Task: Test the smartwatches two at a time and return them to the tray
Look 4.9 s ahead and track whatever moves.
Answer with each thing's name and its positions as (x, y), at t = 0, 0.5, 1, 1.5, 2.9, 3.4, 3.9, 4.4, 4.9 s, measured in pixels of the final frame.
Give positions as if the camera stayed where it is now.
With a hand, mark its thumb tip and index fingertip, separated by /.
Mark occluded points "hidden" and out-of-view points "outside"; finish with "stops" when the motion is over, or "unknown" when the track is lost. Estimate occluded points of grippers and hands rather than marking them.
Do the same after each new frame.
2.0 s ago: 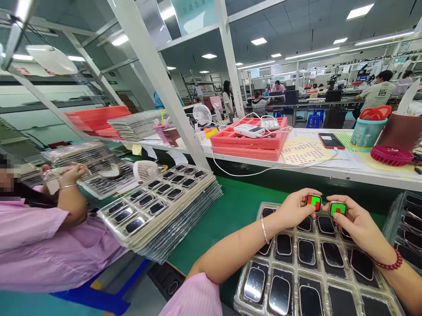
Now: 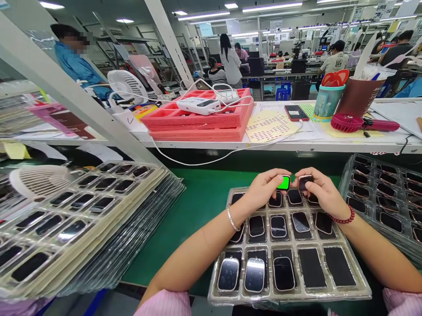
smartwatch: (305, 183) (302, 177) (300, 178) (303, 173) (303, 178) stops
left hand: (285, 178)/(292, 176) (285, 187)/(289, 175) (283, 188)/(287, 171) (293, 186)/(284, 165) (283, 186)/(285, 168) unknown
right hand: (302, 183)/(296, 177) (301, 184)/(295, 169) (300, 189)/(292, 169) (298, 185)/(298, 160) (296, 184)/(296, 171) unknown

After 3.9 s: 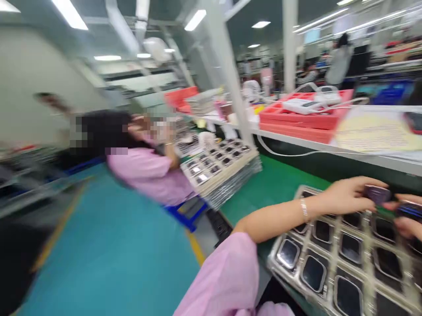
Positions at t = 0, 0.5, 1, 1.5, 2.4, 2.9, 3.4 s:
smartwatch: (377, 197) (378, 200) (376, 198) (376, 198) (377, 196) (384, 192) hidden
smartwatch: (416, 213) (415, 214) (415, 212) (415, 216) (420, 216) (420, 213) outside

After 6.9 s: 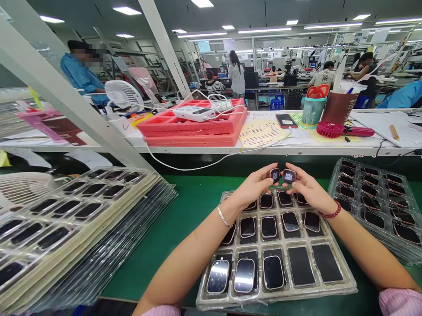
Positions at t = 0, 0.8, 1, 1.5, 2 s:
right hand: (290, 185)/(285, 165) (289, 188)/(283, 173) (289, 188)/(283, 174) (289, 189)/(283, 175) (289, 186)/(283, 169)

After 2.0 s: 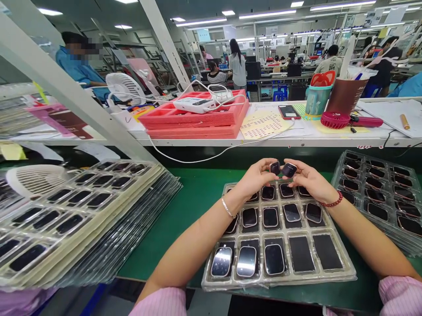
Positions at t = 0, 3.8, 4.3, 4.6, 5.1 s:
clear plastic tray of smartwatches: (272, 226) hidden (63, 211) (49, 218) (84, 195)
right hand: (290, 178)/(283, 161) (327, 223)/(320, 208) (332, 231)/(326, 215) unknown

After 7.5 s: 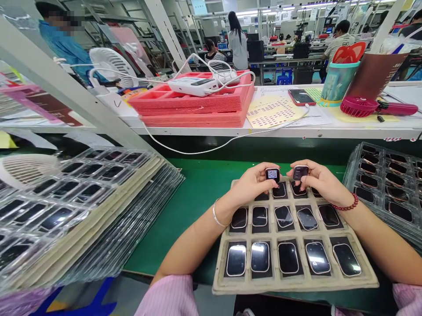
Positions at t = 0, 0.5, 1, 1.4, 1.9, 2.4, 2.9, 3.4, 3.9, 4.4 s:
smartwatch: (301, 173) (299, 178) (299, 180) (301, 179) (303, 177) (298, 181) (301, 178) (299, 181) stops
right hand: (297, 178)/(291, 169) (293, 183)/(290, 175) (294, 184)/(290, 175) (296, 176)/(291, 176) (296, 182)/(291, 174) (294, 185)/(287, 175) (297, 175)/(290, 172) (294, 181)/(287, 177) stops

